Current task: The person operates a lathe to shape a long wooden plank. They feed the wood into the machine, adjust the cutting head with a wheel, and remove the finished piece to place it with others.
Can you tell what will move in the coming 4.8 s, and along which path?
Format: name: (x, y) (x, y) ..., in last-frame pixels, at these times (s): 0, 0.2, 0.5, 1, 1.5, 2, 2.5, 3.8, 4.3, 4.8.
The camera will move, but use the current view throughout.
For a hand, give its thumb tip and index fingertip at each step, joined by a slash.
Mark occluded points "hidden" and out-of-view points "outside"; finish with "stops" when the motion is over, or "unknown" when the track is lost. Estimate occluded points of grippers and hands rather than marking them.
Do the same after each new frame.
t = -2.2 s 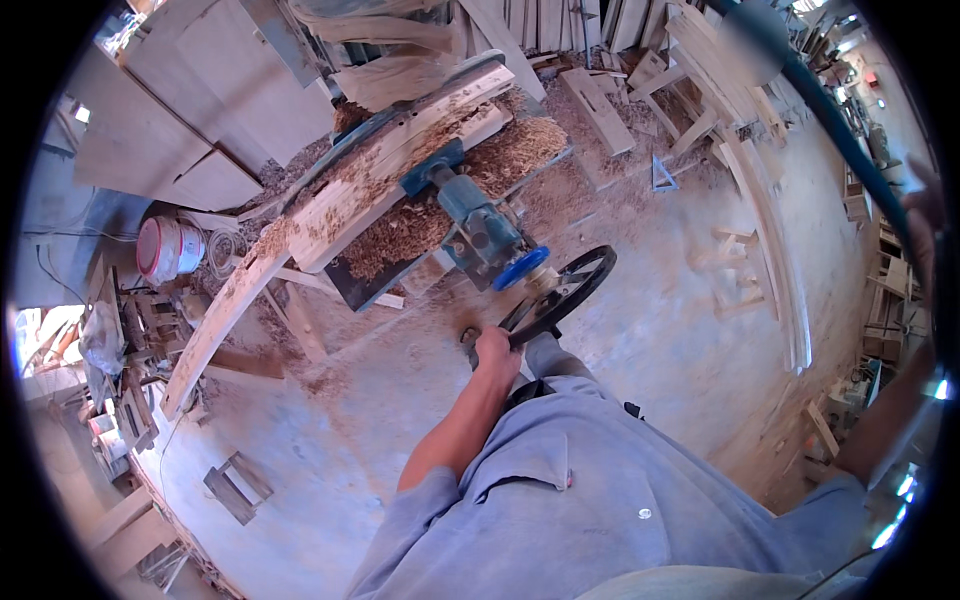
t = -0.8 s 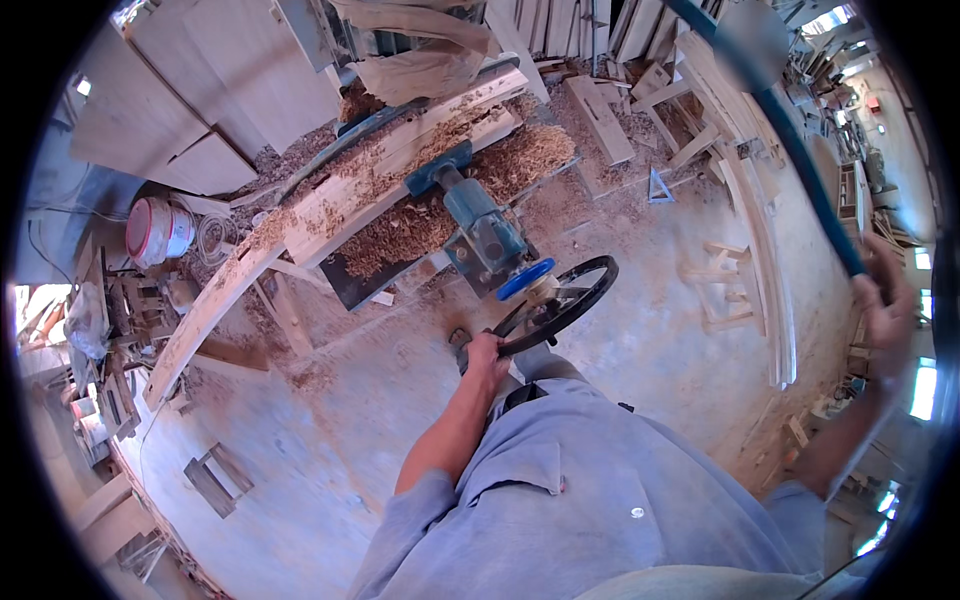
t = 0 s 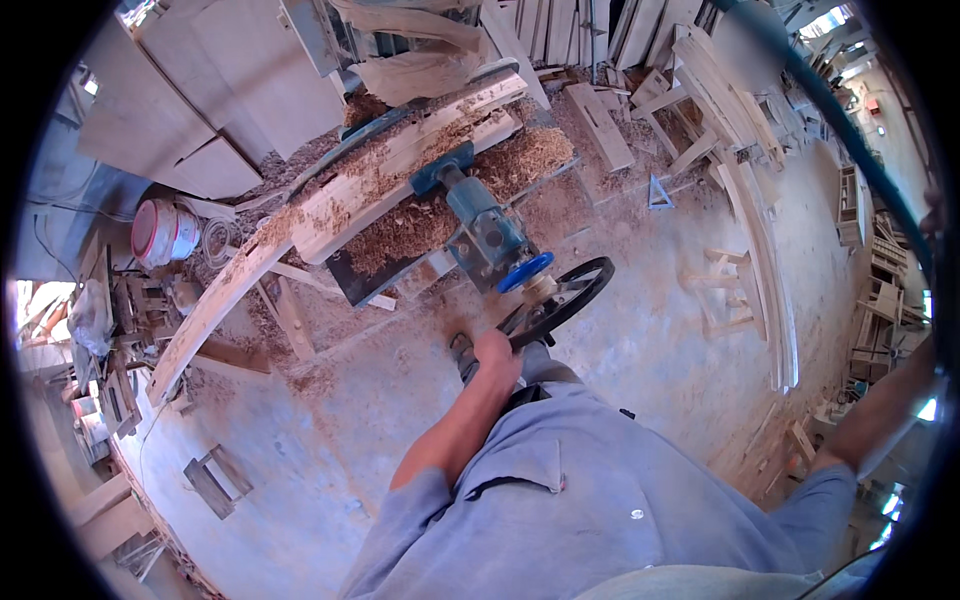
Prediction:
long teal lever: (812, 106) (823, 103) (773, 102) (632, 120) (665, 114) (646, 127) (682, 108) (582, 127) (585, 128) (725, 131)
left hand: (500, 337)/(500, 332) (503, 336)/(499, 332) (496, 336)/(497, 331) (496, 336)/(494, 331) (500, 335)/(492, 330) (505, 330)/(510, 328) (501, 340)/(491, 327) (478, 330)/(477, 322) (481, 338)/(477, 338) (480, 337)/(487, 339)

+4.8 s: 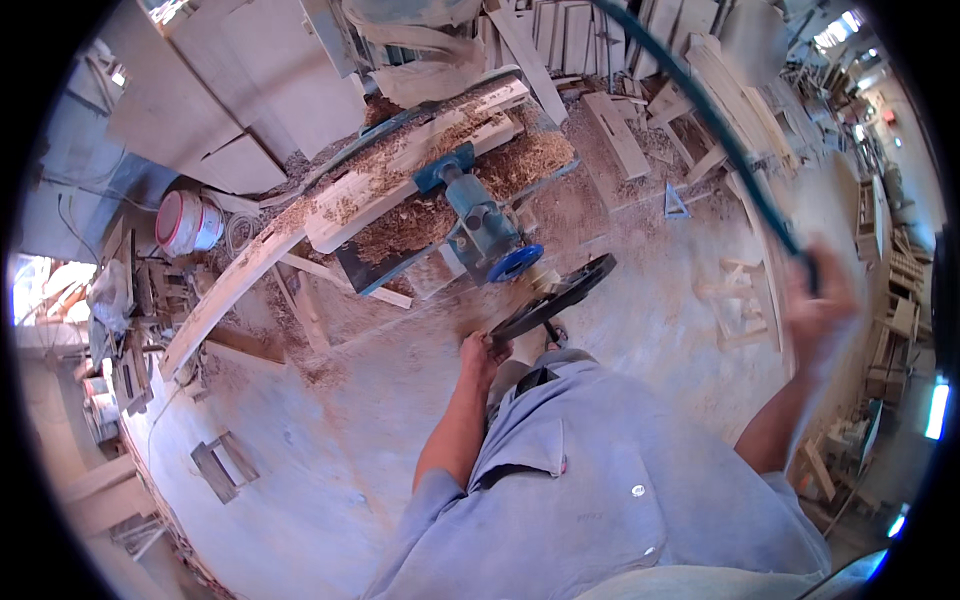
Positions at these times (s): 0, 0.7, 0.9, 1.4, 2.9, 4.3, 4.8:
teal clamp with handle and blue knob: (480, 216) (480, 216) (480, 216) (480, 216) (506, 222) (487, 212) (493, 214)
left hand: (486, 331)/(493, 334) (385, 450)/(372, 440) (350, 447)/(340, 439) (264, 234)/(266, 225) (238, 262)/(242, 283) (271, 236)/(269, 255) (267, 239)/(269, 258)
right hand: (809, 273)/(817, 243) (435, 205)/(436, 205) (441, 188)/(439, 191) (473, 176)/(477, 176) (534, 243)/(540, 246) (498, 208)/(484, 208) (495, 193)/(493, 194)

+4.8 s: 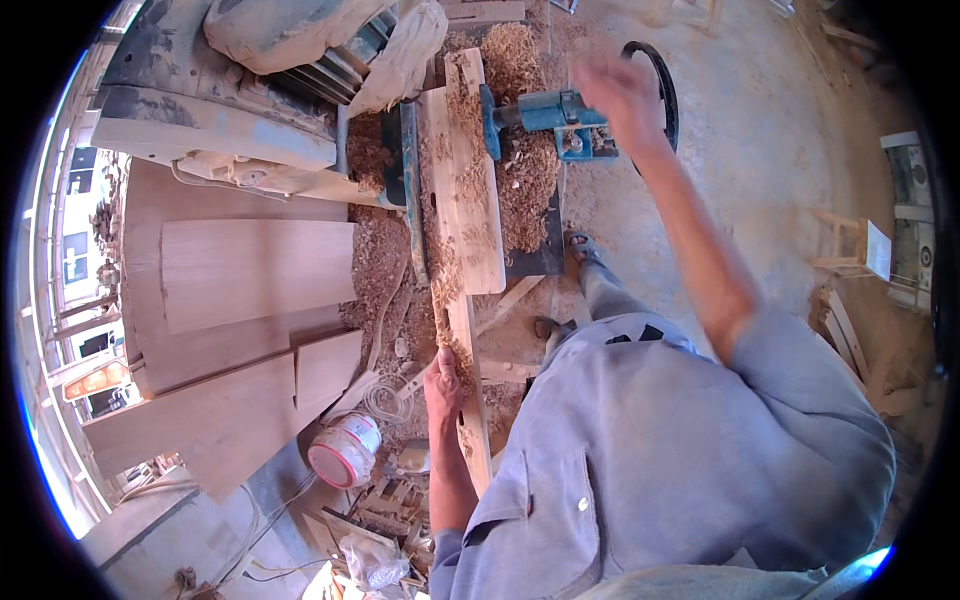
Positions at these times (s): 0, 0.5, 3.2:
left hand: (444, 351)/(459, 362) (445, 355)/(454, 364) (650, 179)/(645, 186)

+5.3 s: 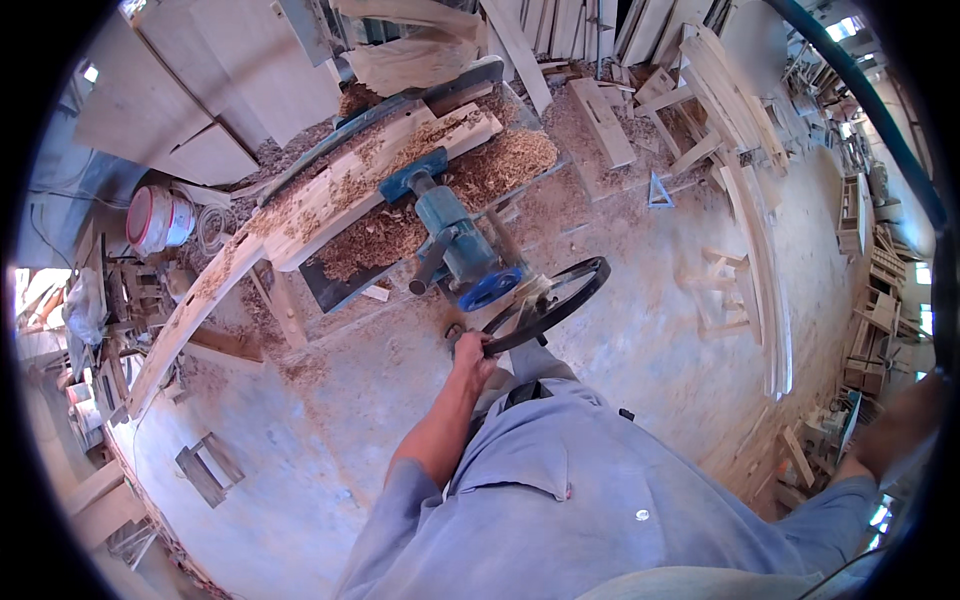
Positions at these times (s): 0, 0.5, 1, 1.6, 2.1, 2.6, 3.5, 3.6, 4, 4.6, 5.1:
long teal lever: hidden hidden hidden (700, 152) (674, 147) (794, 151) (819, 135) (822, 133) (615, 134) (613, 121) (625, 122)

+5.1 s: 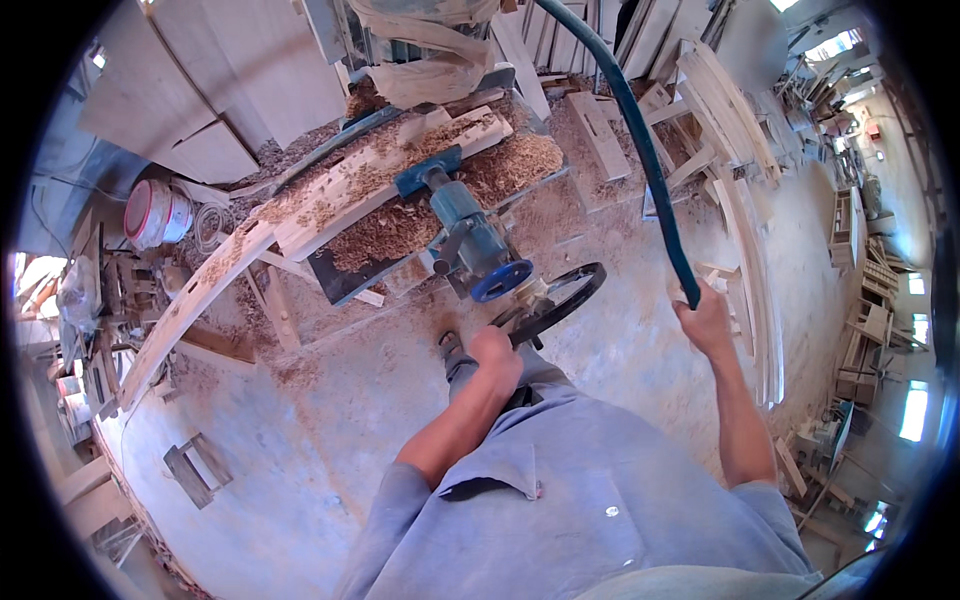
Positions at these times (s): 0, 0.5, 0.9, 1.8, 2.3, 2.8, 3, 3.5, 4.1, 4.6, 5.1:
long curved wooden plank with slots: (261, 228) (261, 228) (261, 228) (261, 228) (261, 228) (261, 228) (261, 228) (258, 239) (293, 232) (246, 276) (218, 318)
long teal lever: (639, 135) (615, 141) (627, 132) (593, 151) (627, 149) hidden hidden hidden hidden hidden hidden
left hand: (492, 328)/(498, 326) (490, 342)/(484, 335) (490, 331)/(484, 324) (470, 327)/(467, 329) (463, 315)/(468, 310) (398, 331)/(396, 321) (297, 347)/(290, 333) (186, 303)/(176, 291) (196, 284)/(198, 298) (159, 330)/(161, 342) (161, 417)/(165, 427)
right hand: (680, 303)/(687, 289) (641, 291)/(645, 285) (656, 288)/(660, 281) (630, 286)/(636, 273) (653, 293)/(660, 276) (840, 339)/(829, 291) (513, 267)/(503, 238) (422, 220)/(422, 247) (518, 213)/(530, 204) (282, 322)/(293, 306) (198, 360)/(195, 338)

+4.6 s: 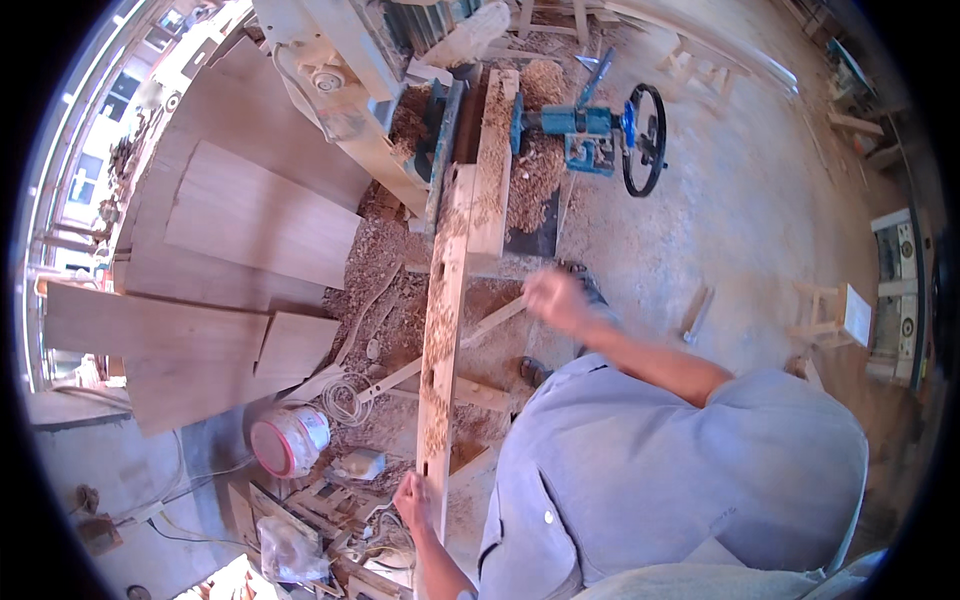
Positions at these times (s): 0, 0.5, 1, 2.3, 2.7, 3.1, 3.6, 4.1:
long curved wooden plank with slots: (439, 360) (463, 400) (564, 324) (635, 248) (667, 212) (714, 166) (728, 138) (729, 89)
left hand: (413, 475)/(423, 485) (487, 535)/(495, 542) (555, 475)/(569, 468) (643, 363)/(619, 322) (683, 301)/(646, 270) (739, 229)/(714, 213) (756, 152)/(737, 144) (745, 82)/(728, 74)
right hand: (533, 305)/(526, 288) (495, 421)/(468, 417) (592, 339)/(589, 311) (656, 220)/(651, 221) (699, 177)/(687, 181) (749, 127)/(739, 131) (742, 95)/(735, 96) (769, 74)/(770, 62)

